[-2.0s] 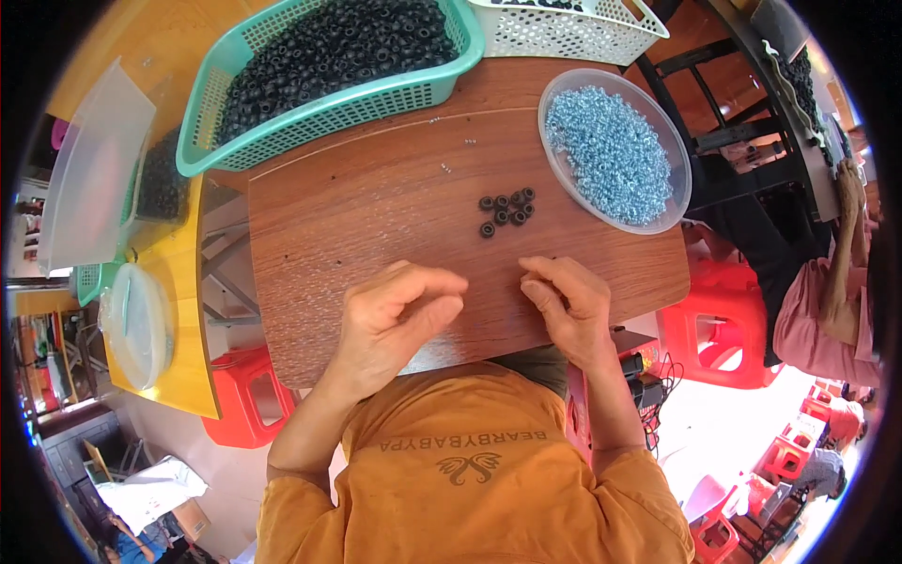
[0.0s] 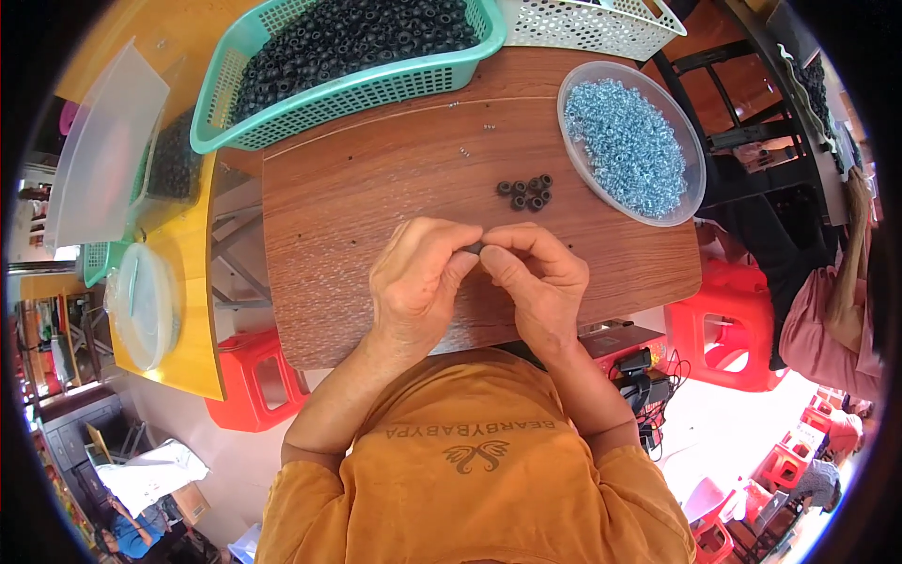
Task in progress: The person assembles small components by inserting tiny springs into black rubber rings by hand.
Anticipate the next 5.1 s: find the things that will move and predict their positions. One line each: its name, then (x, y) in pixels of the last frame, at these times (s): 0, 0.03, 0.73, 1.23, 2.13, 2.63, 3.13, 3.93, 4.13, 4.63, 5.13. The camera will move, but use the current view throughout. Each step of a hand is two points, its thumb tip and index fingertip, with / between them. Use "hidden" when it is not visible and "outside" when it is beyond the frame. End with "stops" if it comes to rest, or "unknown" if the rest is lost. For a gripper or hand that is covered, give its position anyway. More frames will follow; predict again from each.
black rubber ring: (474, 248) (473, 248) (463, 252) (461, 254) (429, 215) (415, 217) (434, 233) (424, 203) (421, 207) (447, 237) (451, 242)
tiny blue spring: (465, 152) (465, 152) (465, 152) (465, 152) (465, 152) (441, 180) hidden hidden hidden hidden hidden
left hand: (469, 261)/(469, 236) (468, 260)/(467, 236) (458, 265)/(460, 241) (462, 268)/(459, 249) (417, 218)/(434, 210) (407, 224)/(419, 207) (439, 243)/(439, 222) (409, 208)/(433, 199) (409, 212)/(433, 199) (441, 243)/(449, 223) (445, 247)/(451, 230)
right hand: (489, 257)/(488, 244) (489, 257)/(488, 244) (478, 256)/(478, 245) (475, 263)/(480, 254) (478, 181)/(476, 170) (453, 182)/(459, 179) (447, 234)/(463, 235) (436, 244)/(431, 232) (439, 248)/(432, 237) (468, 245)/(467, 230) (474, 247)/(469, 236)

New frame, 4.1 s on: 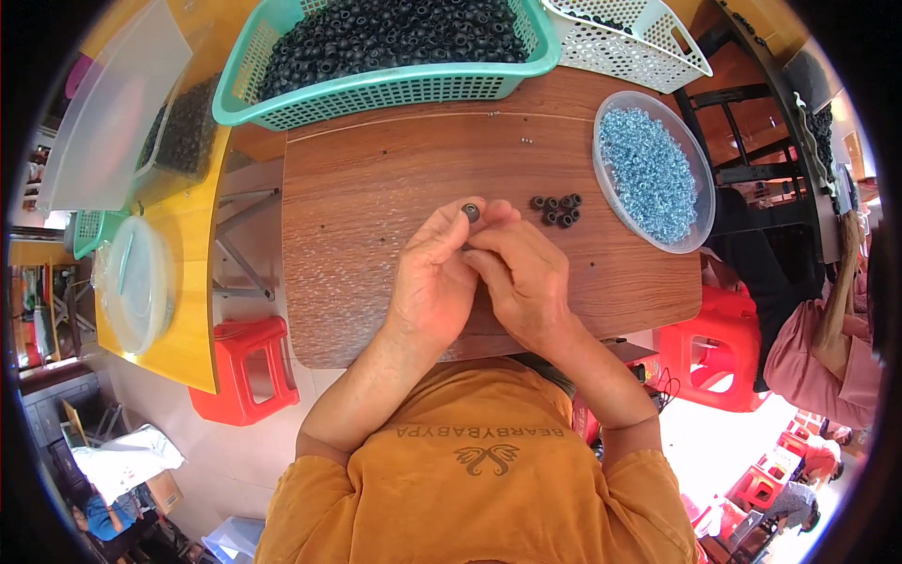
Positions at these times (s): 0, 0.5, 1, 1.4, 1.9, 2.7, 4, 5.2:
black rubber ring: (471, 213) (494, 246) (496, 251) (499, 254) (502, 252) (500, 258) hidden hidden
black rubber ring: (537, 203) (537, 203) (537, 203) (537, 203) (537, 203) (537, 203) hidden (482, 218)
left hand: (458, 217)/(480, 206) (486, 251)/(492, 232) (488, 256)/(493, 239) (489, 255)/(497, 245) (489, 254)/(497, 243) (491, 260)/(494, 255) (529, 213)/(545, 197) (471, 213)/(480, 202)
right hand: (479, 255)/(476, 244) (512, 256)/(516, 242) (516, 258)/(515, 247) (515, 260)/(514, 249) (519, 256)/(518, 240) (510, 269)/(515, 247) (659, 25)/(663, 10) (544, 144)/(540, 137)

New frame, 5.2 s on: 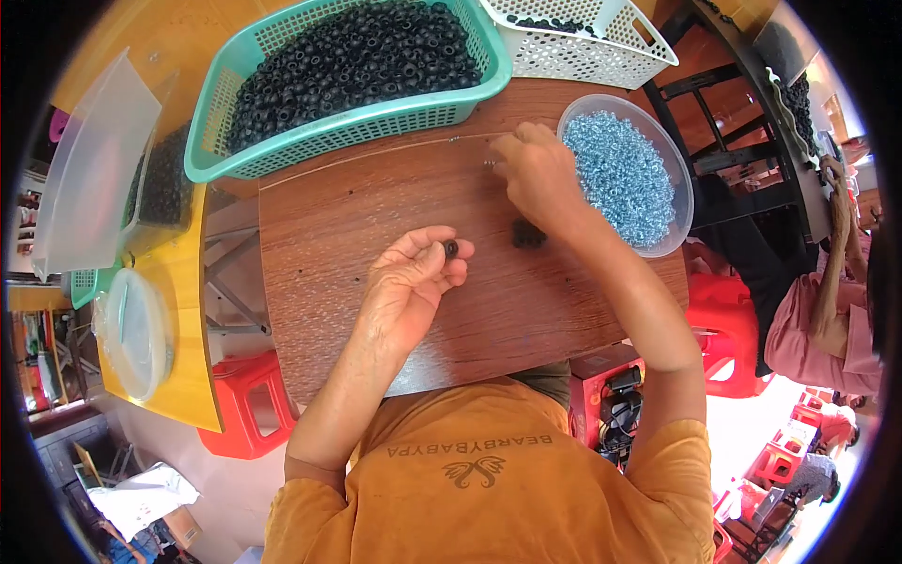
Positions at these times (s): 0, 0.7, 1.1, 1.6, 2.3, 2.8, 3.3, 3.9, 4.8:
black rubber ring: (450, 250) (441, 251) (434, 246) (450, 256) (418, 247) (417, 244) (418, 243) (418, 244) (429, 260)
tiny blue spring: (489, 162) (481, 160) (470, 185) hidden hidden hidden hidden hidden hidden
left hand: (436, 248)/(445, 235) (432, 253)/(435, 241) (427, 250)/(428, 238) (446, 259)/(442, 244) (421, 253)/(420, 237) (423, 257)/(424, 240) (423, 254)/(425, 240) (422, 254)/(424, 240) (418, 262)/(420, 248)
right hand: (507, 165)/(503, 158) (489, 165)/(486, 157) (478, 187)/(479, 182) (466, 260)/(471, 263) (432, 174)/(441, 180) (370, 52)/(360, 54) (359, 66)/(348, 67) (353, 68)/(356, 67) (465, 256)/(463, 243)

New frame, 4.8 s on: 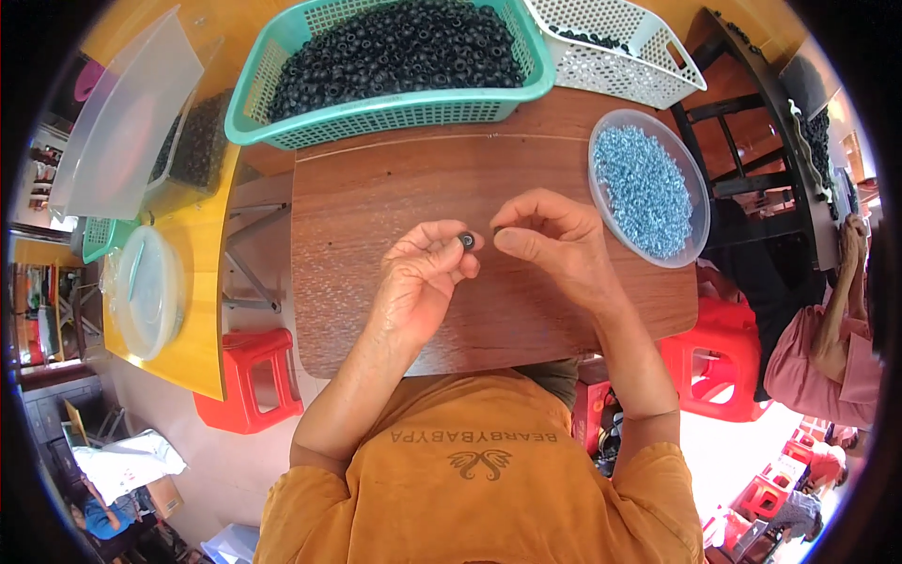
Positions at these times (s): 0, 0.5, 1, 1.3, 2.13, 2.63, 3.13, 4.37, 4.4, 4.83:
black rubber ring: (467, 241) (495, 264) (502, 271) (503, 272) (503, 281) (503, 274) (509, 278) (498, 274) stops
left hand: (453, 245)/(455, 231) (484, 269)/(482, 255) (493, 276)/(488, 260) (495, 278)/(489, 262) (496, 284)/(497, 269) (493, 278)/(489, 268) (497, 283)/(491, 271) (484, 276)/(476, 265) (483, 274)/(475, 263) (488, 276)/(481, 267)
right hand: (500, 241)/(499, 229) (508, 278)/(505, 262) (520, 278)/(517, 266) (516, 281)/(515, 266) (517, 282)/(516, 272) (512, 290)/(517, 269) (513, 287)/(519, 269) (495, 295)/(509, 275) (495, 295)/(510, 272) (501, 290)/(513, 268)

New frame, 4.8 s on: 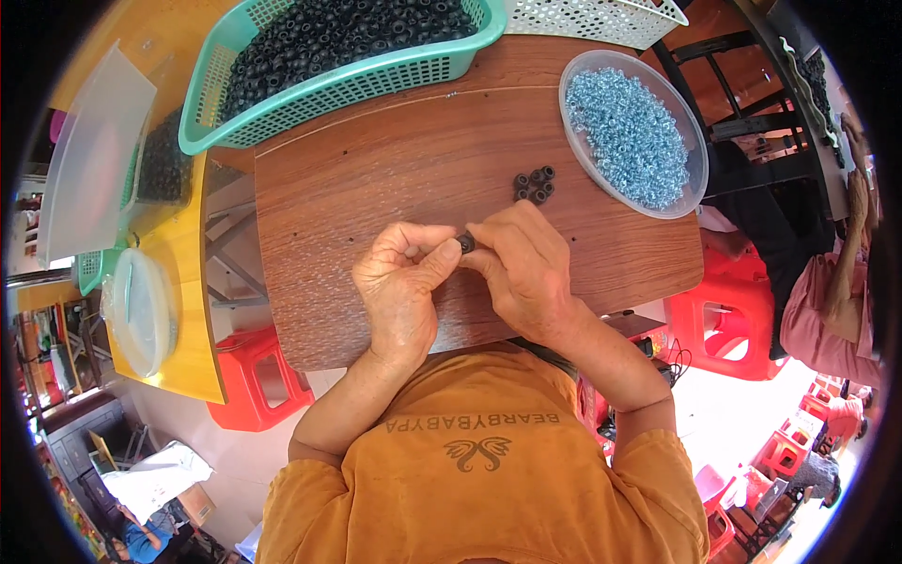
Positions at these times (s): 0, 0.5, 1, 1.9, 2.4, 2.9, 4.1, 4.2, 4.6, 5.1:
black rubber ring: (521, 195) (521, 195) (521, 195) (521, 195) (513, 206) (504, 219) (445, 204) (440, 200) (429, 206) (436, 207)
tiny blue spring: (452, 94) (452, 94) (452, 94) (452, 94) (452, 94) (452, 94) (452, 94) (452, 94) (451, 130) (447, 195)
left hand: (453, 245)/(443, 237) (465, 245)/(457, 236) (469, 228)/(470, 210) (508, 217)/(510, 205) (520, 214)/(522, 199) (500, 228)/(488, 211) (429, 202)/(441, 198) (424, 201)/(435, 196) (411, 207)/(424, 198) (423, 211)/(429, 195)
right hand: (470, 259)/(477, 233) (487, 261)/(492, 243) outside (582, 127)/(582, 114) (584, 186)/(586, 173) (536, 226)/(532, 207) (462, 235)/(447, 222) (470, 183)/(461, 175) (467, 101)/(460, 96) (459, 193)/(466, 194)

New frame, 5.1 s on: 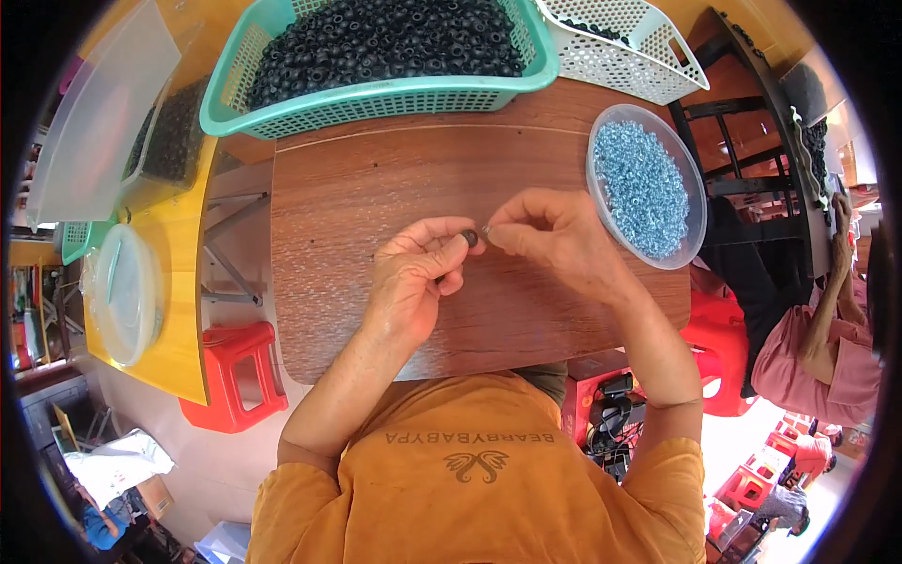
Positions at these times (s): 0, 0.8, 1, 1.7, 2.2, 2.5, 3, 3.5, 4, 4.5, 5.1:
black rubber ring: (469, 238) (491, 260) (474, 239) (477, 254) (476, 251) (470, 246) (497, 276) (502, 280) (500, 281) (504, 282) (508, 284)
left hand: (460, 241)/(466, 226) (480, 262)/(488, 250) (458, 234)/(475, 235) (458, 255)/(479, 249) (457, 252)/(484, 250) (455, 245)/(474, 243) (485, 277)/(490, 263) (494, 283)/(494, 264) (497, 288)/(494, 266) (493, 284)/(494, 272) (493, 282)/(497, 276)
right hand: (500, 230)/(502, 231) (500, 265)/(507, 275) (503, 289)/(505, 278) (497, 313)/(476, 285) (492, 307)/(491, 281) (516, 282)/(517, 270) (524, 282)/(523, 265) (516, 294)/(516, 277) stops

